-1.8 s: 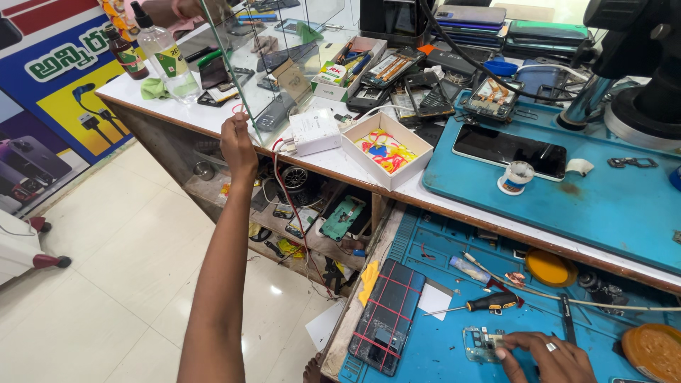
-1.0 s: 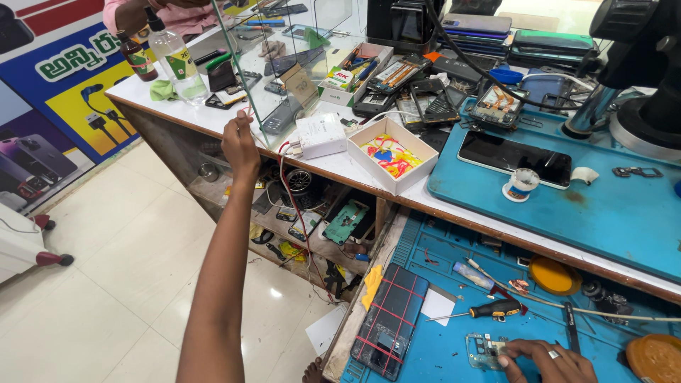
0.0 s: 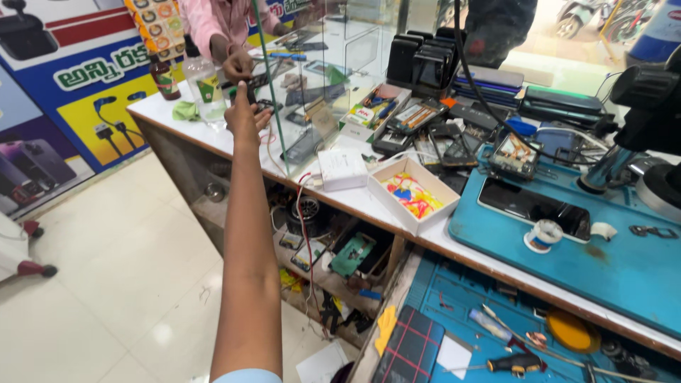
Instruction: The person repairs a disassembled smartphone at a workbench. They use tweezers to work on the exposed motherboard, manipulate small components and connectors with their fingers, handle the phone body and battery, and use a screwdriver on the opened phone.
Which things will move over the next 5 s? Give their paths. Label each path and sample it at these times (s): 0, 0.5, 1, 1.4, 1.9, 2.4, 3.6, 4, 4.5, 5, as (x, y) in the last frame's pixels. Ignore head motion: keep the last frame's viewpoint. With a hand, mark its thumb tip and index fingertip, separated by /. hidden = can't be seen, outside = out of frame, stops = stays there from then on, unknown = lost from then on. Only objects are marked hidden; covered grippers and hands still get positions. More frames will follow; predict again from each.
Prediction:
opened smartphone with white battery: hidden (270, 87) (249, 118) (208, 198) (415, 326) outside outside outside outside (457, 332)
black plastic motherboard cover: hidden hidden (225, 131) (175, 217) (370, 298) (539, 368) outside outside outside outside
left hand: (238, 64)/(251, 90) (255, 78)/(256, 87) (235, 117)/(237, 117) (184, 210)/(191, 207) (374, 311)/(378, 290) (533, 376)/(527, 371) (504, 355)/(568, 377) (499, 354)/(567, 375) (445, 325)/(507, 325) (389, 303)/(438, 280)

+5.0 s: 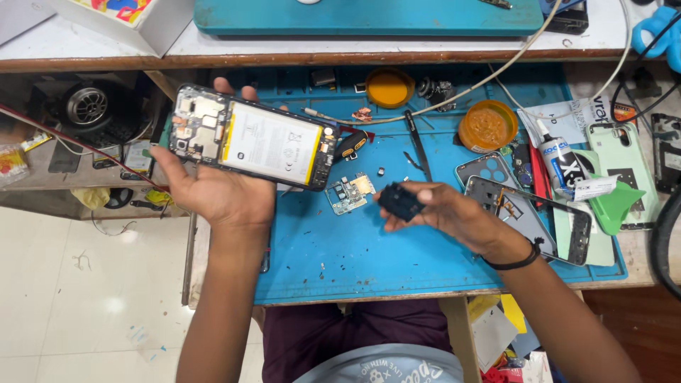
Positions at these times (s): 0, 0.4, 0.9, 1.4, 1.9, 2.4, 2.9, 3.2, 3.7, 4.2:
opened smartphone with white battery: (253, 138) (263, 141) (250, 145) (187, 350) (226, 367) (312, 326) (310, 297) (237, 230) (236, 187) (236, 197)
black plastic motherboard cover: (400, 201) (398, 231) (423, 267) (420, 262) (438, 260) (440, 249) (441, 212) (468, 206) (435, 223) (296, 246)
left hand: (147, 148)/(195, 87) (158, 148)/(210, 91) (129, 167)/(184, 107) (87, 375)/(121, 316) (134, 360)/(181, 302) (212, 327)/(255, 268) (213, 301)/(258, 244) (131, 235)/(189, 181) (210, 122)/(239, 137) (258, 159)/(207, 137)
right hand: (422, 195)/(379, 197) (405, 264)/(404, 214) (425, 295)/(426, 256) (426, 286)/(427, 248) (441, 278)/(449, 251) (458, 269)/(444, 237) (438, 237)/(452, 199) (462, 231)/(478, 197) (434, 255)/(445, 214) (306, 280)/(302, 231)

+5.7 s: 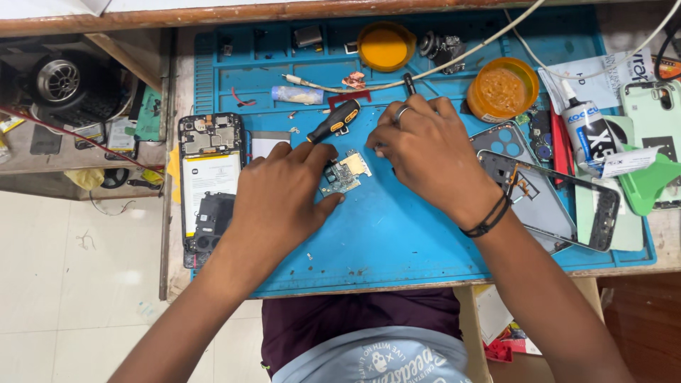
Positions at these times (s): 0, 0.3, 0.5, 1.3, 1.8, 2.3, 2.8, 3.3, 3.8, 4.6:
small green phone motherboard: (345, 173) (347, 175) (359, 163) (369, 127) (372, 144) (370, 143) (369, 148) (367, 145) (362, 144) (324, 169)
tiny silver-black camera module: hidden hidden hidden hidden hidden hidden (400, 115) (393, 121) (385, 134) (390, 131)
left hand: (338, 200)/(328, 160) (343, 196)/(335, 152) (352, 186)/(342, 146) (361, 152)/(362, 145) (359, 154)/(357, 149) (358, 154)/(356, 148) (357, 156)/(356, 151) (358, 158)/(354, 150) (356, 155)/(351, 147) (312, 137)/(335, 157)
right hand: (385, 151)/(374, 147) (367, 156)/(369, 142) (379, 137)/(374, 126) (402, 118)/(398, 107) (397, 127)/(402, 108) (400, 128)/(411, 116) (406, 119)/(398, 99) (389, 129)/(401, 111) (388, 136)/(398, 126) (392, 131)/(391, 113)

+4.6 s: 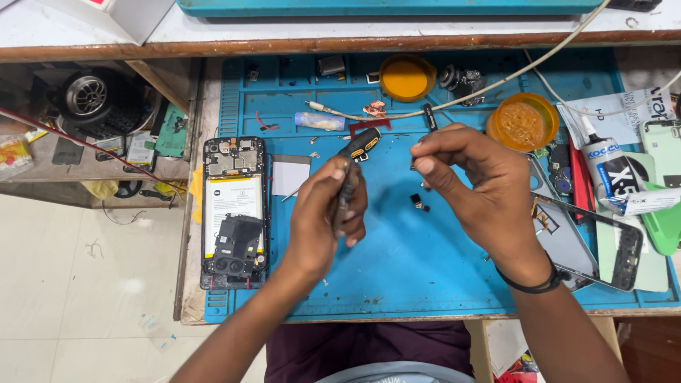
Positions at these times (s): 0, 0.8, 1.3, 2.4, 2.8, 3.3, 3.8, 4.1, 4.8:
small green phone motherboard: (345, 197) (362, 215) (387, 153) (384, 145) (386, 154) (385, 155) (389, 159) (396, 163) (398, 170)
left hand: (336, 166)/(358, 187) (356, 170)/(388, 214) outside (410, 144)/(405, 117) (396, 151)/(394, 129) (394, 163)/(395, 137) (397, 162)/(394, 143) (403, 171)/(400, 148) (404, 175)/(395, 160)
right hand: (418, 165)/(417, 147) (385, 221)/(387, 206) (405, 158)/(406, 144) (420, 151)/(416, 137) (425, 148)/(428, 132) (411, 158)/(419, 150) (412, 159)/(427, 150) (412, 166)/(430, 147) (418, 173)/(439, 150)

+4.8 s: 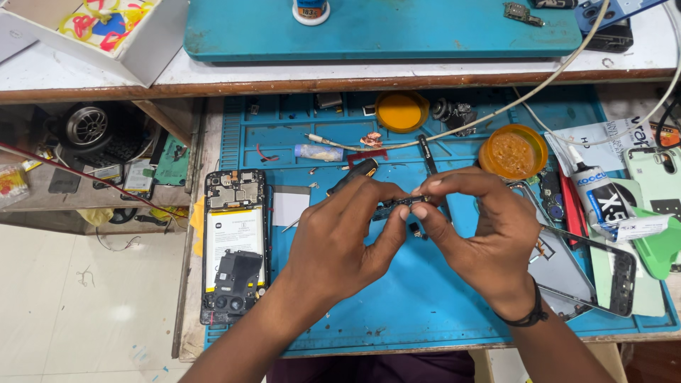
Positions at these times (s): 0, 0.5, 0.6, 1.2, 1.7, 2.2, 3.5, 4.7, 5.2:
small green phone motherboard: (398, 204) (401, 209) (401, 209) (392, 221) (385, 218) (371, 197) (390, 202) stops
small black camera module with connector: (416, 230) (416, 230) (416, 230) (416, 230) (416, 230) (416, 230) (416, 192) stops
left hand: (404, 210)/(395, 195) (406, 215)/(396, 201) (406, 215)/(395, 205) (398, 223)/(389, 216) (394, 214)/(382, 208) (381, 187)/(372, 184) (403, 208)/(399, 183) (405, 207)/(399, 193) (405, 208)/(396, 194)
right hand: (418, 207)/(438, 185) (416, 214)/(433, 191) (416, 216)/(434, 193) (413, 225)/(426, 204) (426, 211)/(433, 190) (422, 235)/(409, 216) (418, 204)/(427, 190) (423, 207)/(446, 190) (419, 210)/(443, 197)

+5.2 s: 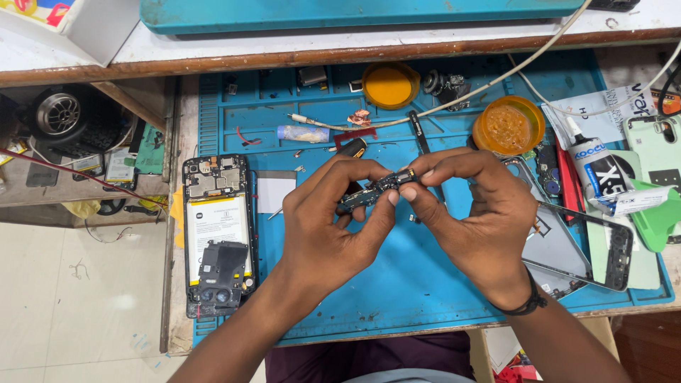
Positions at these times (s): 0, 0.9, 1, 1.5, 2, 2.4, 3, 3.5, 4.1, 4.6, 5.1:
small green phone motherboard: (376, 190) (383, 197) (382, 201) (392, 216) (395, 219) (392, 221) (392, 223) (388, 225) (395, 232) (397, 223) (407, 230)
left hand: (393, 192)/(383, 177) (390, 202)/(382, 188) (390, 202)/(382, 188) (387, 212)/(384, 196) (388, 217)/(389, 198) (387, 216)/(384, 198) (382, 217)/(382, 208) (385, 221)/(382, 208) (386, 222)/(386, 216) (398, 223)/(397, 204) (395, 237)/(397, 209)
right hand: (408, 192)/(432, 178) (405, 204)/(432, 183) (404, 206)/(430, 180) (410, 214)/(422, 194) (412, 219)/(427, 201) (411, 220)/(425, 202) (407, 224)/(422, 204) (407, 225)/(420, 205) (412, 230)/(424, 211) (428, 227)/(479, 186) (430, 239)/(503, 198)

